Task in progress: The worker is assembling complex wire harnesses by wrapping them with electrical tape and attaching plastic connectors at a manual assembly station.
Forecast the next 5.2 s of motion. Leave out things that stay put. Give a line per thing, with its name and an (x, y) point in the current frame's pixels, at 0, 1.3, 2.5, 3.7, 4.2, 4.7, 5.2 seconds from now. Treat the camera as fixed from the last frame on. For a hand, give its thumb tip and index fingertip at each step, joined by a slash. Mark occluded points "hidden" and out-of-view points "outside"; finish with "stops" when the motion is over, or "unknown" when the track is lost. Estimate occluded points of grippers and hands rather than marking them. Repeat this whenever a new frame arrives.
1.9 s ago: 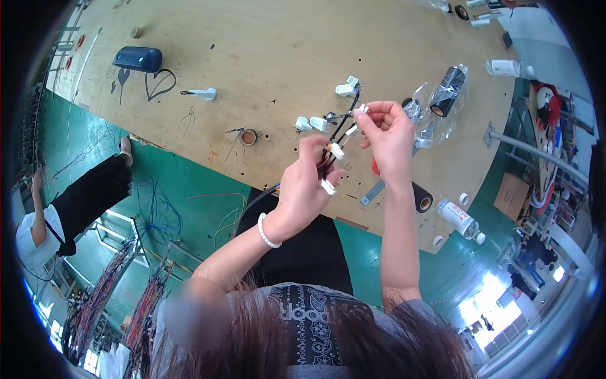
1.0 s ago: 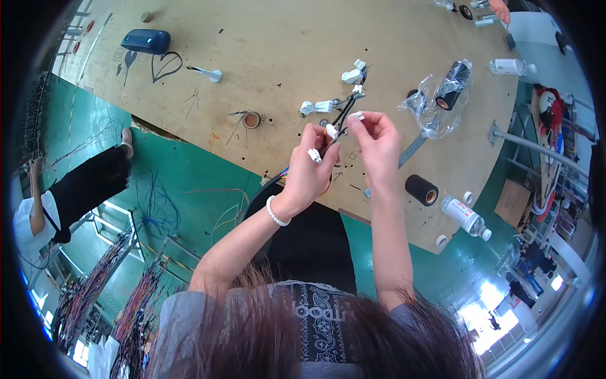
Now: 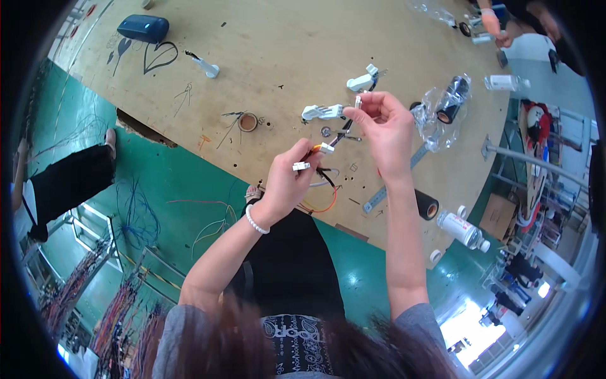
wire harness with white connectors: (327, 149) (326, 153) (320, 160) (315, 175) (313, 164) (328, 154) (333, 151)
left hand: (317, 156)/(315, 157) (312, 164)/(315, 153) (312, 183)/(310, 160) (291, 198)/(291, 186) (279, 194)/(276, 190) (305, 171)/(303, 148) (339, 152)/(333, 144)
right hand: (349, 109)/(360, 105) (387, 127)/(387, 120) (383, 113)/(378, 117) (335, 155)/(348, 160) (379, 137)/(366, 141) (368, 139)/(375, 140) (342, 110)/(358, 110)

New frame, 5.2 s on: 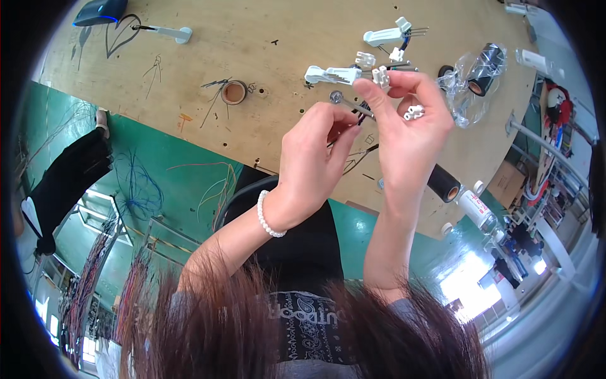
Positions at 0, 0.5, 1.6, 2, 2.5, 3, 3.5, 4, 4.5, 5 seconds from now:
wire harness with white connectors: (348, 133) (349, 135) (347, 145) (344, 144) (347, 141) (336, 140) (347, 134) (342, 131) (334, 129) (325, 138)
left hand: (356, 131)/(348, 121) (360, 78)/(357, 69) (359, 82)/(363, 68) (352, 80)/(347, 66) (352, 168)/(354, 151) (326, 152)/(326, 146) (334, 148)/(332, 145) (329, 153)/(328, 147) (319, 143)/(316, 139) (300, 174)/(302, 168)
right hand: (363, 80)/(386, 80) (378, 91)/(382, 68) (379, 94)/(377, 87) (385, 106)/(380, 96) (427, 90)/(405, 77) (411, 88)/(410, 77) (362, 81)/(352, 64) (353, 68)/(348, 60) (372, 82)/(366, 61) (309, 163)/(295, 157)

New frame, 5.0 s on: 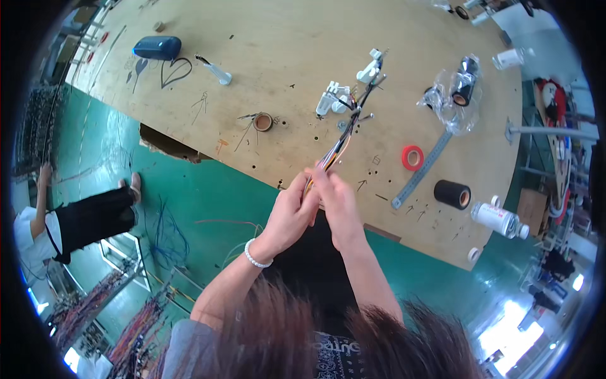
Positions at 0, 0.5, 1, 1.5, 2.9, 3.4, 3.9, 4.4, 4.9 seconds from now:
wire harness with white connectors: (334, 152) (333, 145) (329, 146) (344, 127) (342, 136) (336, 143) (343, 122) (343, 128) (352, 116)
left hand: (316, 183)/(318, 183) (311, 208)/(315, 222) (330, 140)/(329, 138) (341, 128)/(336, 131) (339, 97)/(341, 85) (331, 117)/(322, 102) (349, 122)/(350, 133) (354, 119)/(358, 134) (357, 133)/(357, 133)
right hand: (321, 170)/(311, 174) (326, 167)/(310, 185) (300, 192)/(290, 207) (361, 146)/(356, 145) (345, 127)/(330, 132) (342, 134)/(328, 133) (335, 176)/(330, 168) (315, 165)/(307, 167) (294, 142)/(288, 124)

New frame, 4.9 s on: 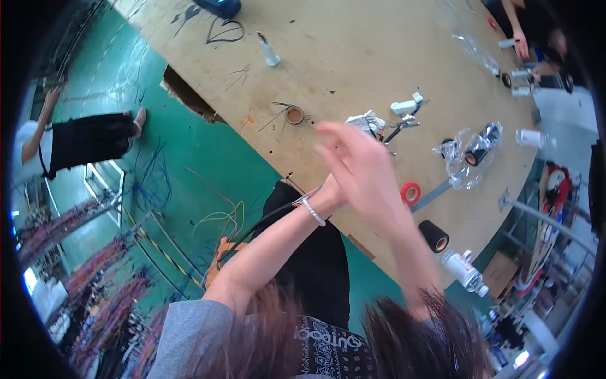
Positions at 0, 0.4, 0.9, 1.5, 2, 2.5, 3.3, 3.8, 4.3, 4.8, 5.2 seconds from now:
wire harness with white connectors: (381, 145) (386, 151) (370, 158) (367, 161) (370, 159) (374, 157) (372, 154) (374, 159) stops
small black electrical tape roll: (294, 116) (309, 101) (392, 178) (383, 185) (376, 163) (384, 169) (363, 142) (366, 146) (383, 162) (367, 142) (368, 152)
left hand: (379, 162)/(379, 160) (388, 167)/(387, 159) (377, 171)/(372, 155) (375, 169)/(369, 172) (370, 157)/(365, 154) (372, 160)/(372, 158) (368, 150)/(367, 165) (367, 146)/(364, 165) (374, 176)/(368, 162) (370, 146)/(364, 166) (367, 148)/(362, 163)
right hand: (328, 152)/(328, 134) (315, 117)/(319, 108) (391, 184)/(391, 180) (387, 192)/(389, 192) (384, 170)/(381, 165) (391, 175)/(387, 173) (389, 168)/(386, 163) (368, 159)/(356, 142) (377, 170)/(392, 163) (380, 162)/(365, 150) (376, 162)/(365, 148)

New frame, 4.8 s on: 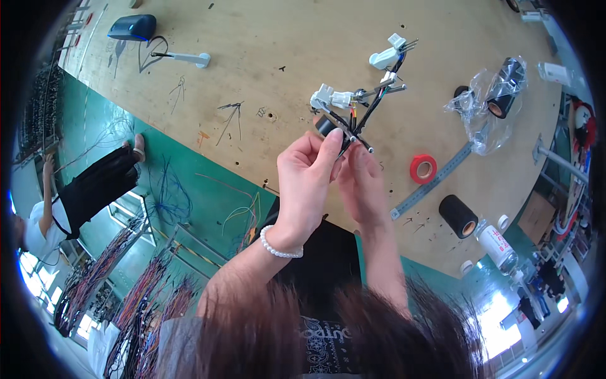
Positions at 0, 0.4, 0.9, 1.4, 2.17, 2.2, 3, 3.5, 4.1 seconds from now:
wire harness with white connectors: (345, 146) (343, 148) (337, 148) (338, 147) (340, 146) (339, 144) (339, 158) (336, 162) (341, 159)
small black electrical tape roll: (327, 127) (336, 136) (329, 161) (320, 134) (336, 165) (329, 165) (330, 145) (316, 155) (313, 160)
left hand: (333, 132)/(331, 161) (331, 135)/(328, 157) (340, 169)/(326, 164) (332, 143)/(327, 165) (318, 171)/(312, 175) (317, 173)/(311, 177) (317, 182)/(310, 185) (320, 187)/(313, 188) (315, 190)/(313, 188)
right hand: (357, 145)/(335, 132) (354, 145)/(336, 128) (335, 171)/(337, 162) (358, 160)/(345, 139) (344, 176)/(342, 159) (339, 172)/(337, 154) (354, 156)/(325, 133) (327, 145)/(335, 149) (327, 166)/(338, 159)

